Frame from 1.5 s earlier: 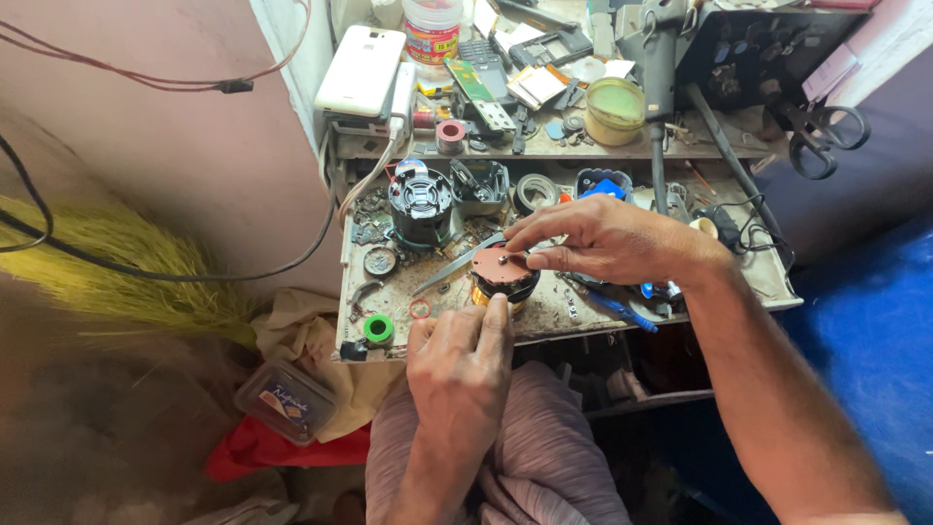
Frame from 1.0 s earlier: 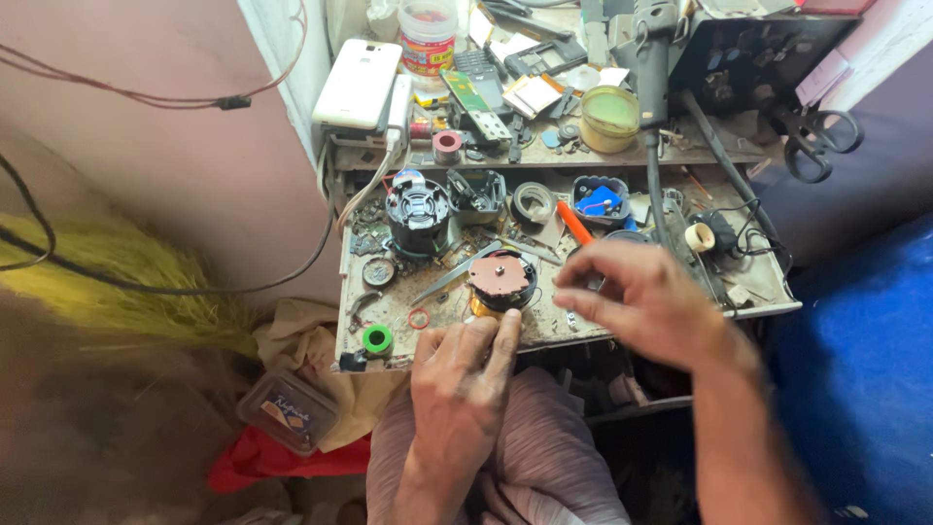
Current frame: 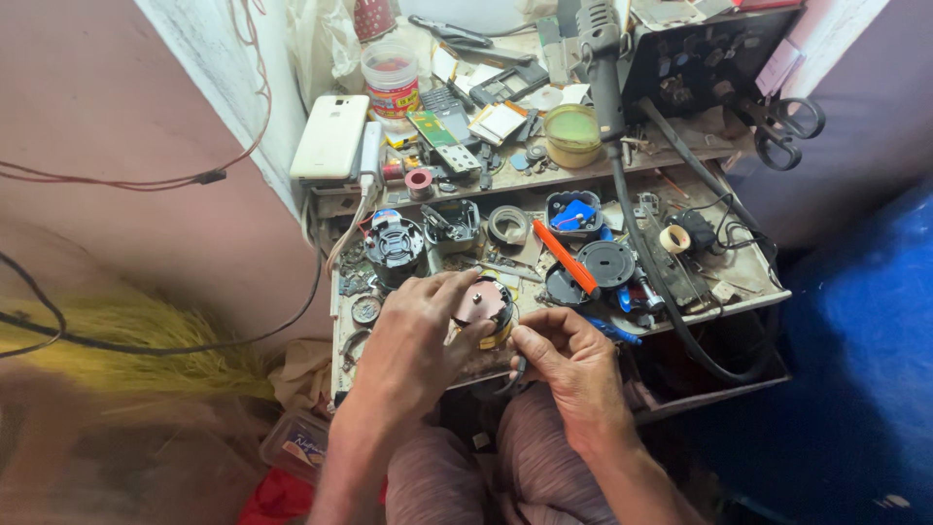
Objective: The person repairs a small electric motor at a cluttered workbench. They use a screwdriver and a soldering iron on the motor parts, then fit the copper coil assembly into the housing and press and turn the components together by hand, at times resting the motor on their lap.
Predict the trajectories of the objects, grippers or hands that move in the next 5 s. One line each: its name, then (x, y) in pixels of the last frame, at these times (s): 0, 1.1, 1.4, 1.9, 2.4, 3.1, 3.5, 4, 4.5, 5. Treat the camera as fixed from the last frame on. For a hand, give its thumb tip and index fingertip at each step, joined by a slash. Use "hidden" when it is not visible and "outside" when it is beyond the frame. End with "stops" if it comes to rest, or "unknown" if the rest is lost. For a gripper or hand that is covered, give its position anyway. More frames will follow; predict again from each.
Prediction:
left hand: (489, 327)/(474, 269) (479, 299)/(448, 263) (475, 294)/(447, 263) (479, 293)/(457, 275) (481, 297)/(462, 278) (480, 294)/(470, 279) (478, 292)/(471, 279) (478, 287)/(471, 275) (481, 287)/(472, 274) (485, 291)/(473, 275)
right hand: (521, 334)/(522, 323) (507, 337)/(499, 310) (510, 338)/(504, 303) (519, 332)/(511, 317) (511, 325)/(512, 319) (513, 310)/(520, 302) (512, 300)/(517, 288) (520, 286)/(530, 276) (524, 281)/(532, 272) (508, 304)/(506, 288)

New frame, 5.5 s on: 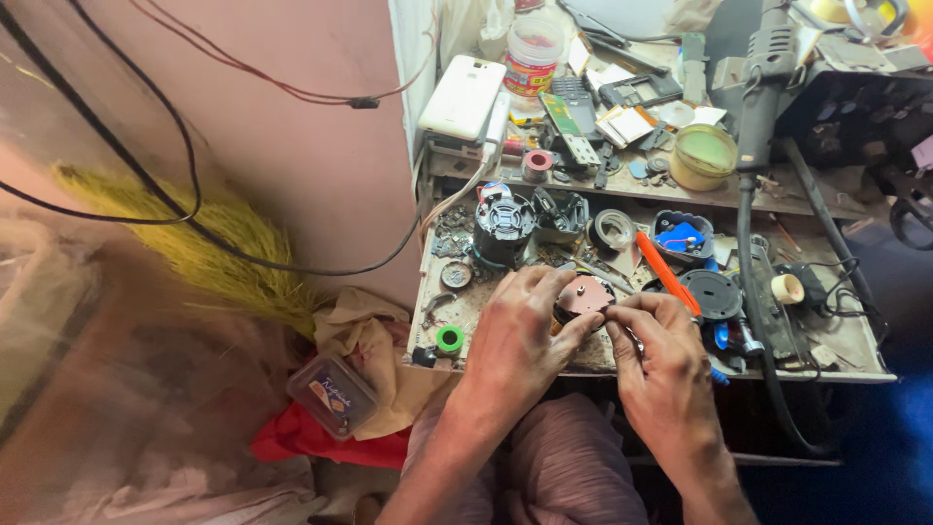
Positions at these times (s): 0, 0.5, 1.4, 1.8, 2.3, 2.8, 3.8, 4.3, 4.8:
left hand: (591, 322)/(573, 276) (582, 333)/(575, 284) (588, 379)/(588, 358) (582, 374)/(582, 356) (580, 387)/(583, 338) (581, 378)/(590, 334) (580, 342)/(576, 323) (548, 359)/(549, 333) (574, 370)/(579, 340)
right hand: (609, 328)/(613, 312) (605, 338)/(638, 311) (596, 337)/(601, 330) (608, 367)/(613, 342) (598, 349)/(586, 326) (603, 340)/(597, 325) (627, 337)/(619, 325) (589, 342)/(590, 334) (599, 345)/(593, 328)

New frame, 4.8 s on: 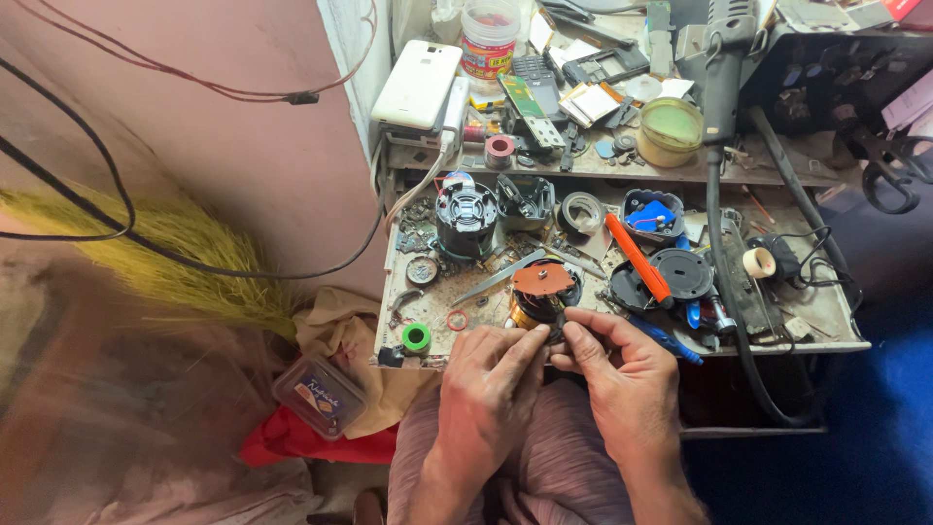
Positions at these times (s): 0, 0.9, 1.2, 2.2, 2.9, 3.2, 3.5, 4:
left hand: (542, 358)/(544, 327) (516, 360)/(519, 326) (506, 355)/(509, 320) (529, 358)/(530, 316) (537, 359)/(540, 316) (536, 357)/(540, 316) (529, 363)/(542, 311) (530, 362)/(541, 315)
right hand: (571, 330)/(565, 312) (580, 341)/(582, 319) (580, 341)/(582, 318) (553, 336)/(552, 316) (579, 301)/(577, 267) (564, 298)/(549, 281) (564, 303)/(549, 287) (567, 310)/(539, 289)

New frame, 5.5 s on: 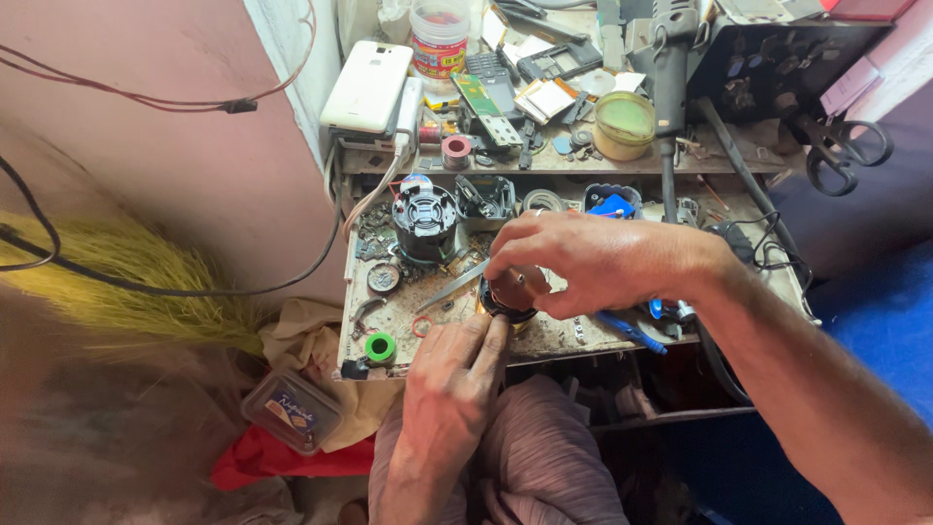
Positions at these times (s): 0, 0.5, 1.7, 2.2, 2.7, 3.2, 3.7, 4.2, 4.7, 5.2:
left hand: (495, 357)/(499, 317) (501, 352)/(500, 318) (500, 348)/(501, 315) (502, 346)/(504, 315) (499, 344)/(501, 315) (507, 341)/(494, 317) (509, 342)/(493, 317) (537, 322)/(463, 262) (532, 313)/(480, 263) (535, 311)/(465, 246)
right hand: (546, 311)/(489, 276) (539, 308)/(491, 278) (533, 302)/(506, 257) (529, 304)/(500, 259) (524, 298)/(497, 262) (525, 292)/(501, 260) (525, 292)/(504, 258) (530, 289)/(508, 256) (531, 289)/(508, 254) (532, 281)/(514, 251)

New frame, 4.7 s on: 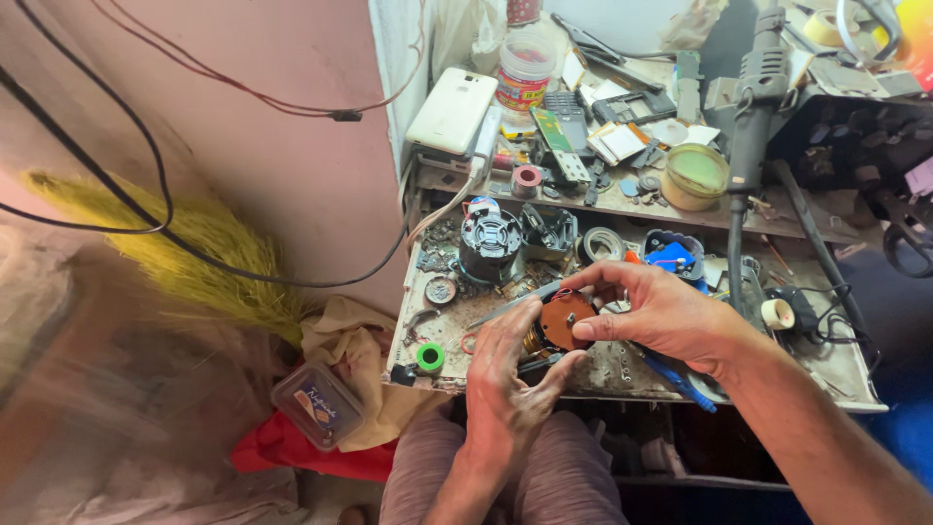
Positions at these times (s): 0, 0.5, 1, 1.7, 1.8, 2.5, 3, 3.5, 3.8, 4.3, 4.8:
black and gold motor assembly with a round brown plate: (560, 325) (563, 322) (568, 320) (570, 321) (571, 319) stops
left hand: (578, 358)/(534, 300) (581, 356)/(523, 281) (589, 354)/(503, 278) (589, 354)/(548, 308) (592, 359)/(548, 308) (582, 355)/(544, 320) (585, 351)/(556, 315) (577, 351)/(540, 314) (580, 350)/(545, 311) (578, 363)/(554, 313) (575, 360)/(541, 307)
right hand: (580, 333)/(559, 294) (581, 325)/(565, 291) (594, 341)/(580, 285) (592, 330)/(580, 288) (591, 329)/(579, 286) (604, 346)/(588, 288) (619, 336)/(601, 285) (609, 339)/(592, 286) (608, 340)/(589, 288) (611, 334)/(591, 287) (609, 343)/(587, 298)

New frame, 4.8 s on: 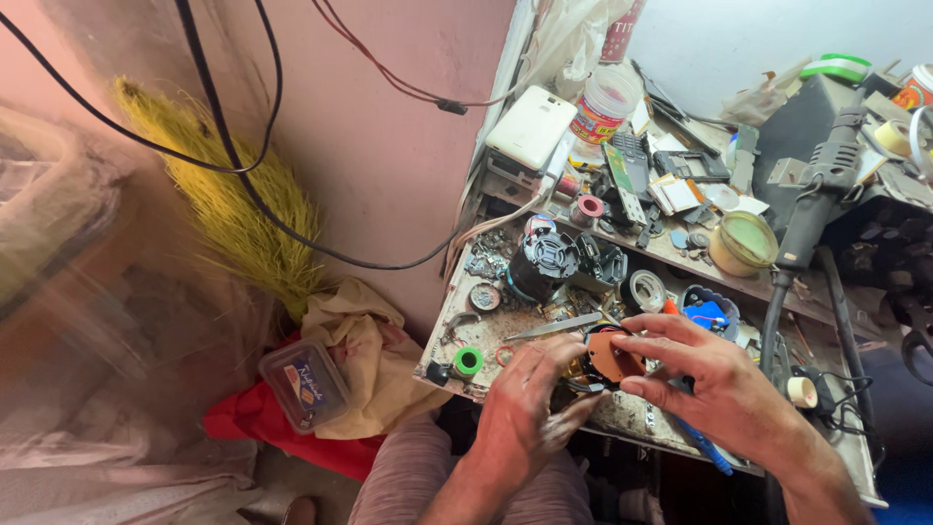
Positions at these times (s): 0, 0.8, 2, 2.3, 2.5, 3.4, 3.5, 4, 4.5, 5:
black and gold motor assembly with a round brown plate: (606, 359) (602, 360) (593, 369) (611, 405) outside outside outside outside outside outside
left hand: (596, 402)/(579, 343) (609, 407)/(578, 335) (596, 370)/(579, 313) (617, 414)/(596, 338) outside/(574, 465) outside outside outside outside outside
right hand: (629, 392)/(616, 343) (617, 376)/(614, 347) (574, 410)/(629, 326) (586, 449)/(658, 366) outside/(622, 480) outside outside outside outside outside

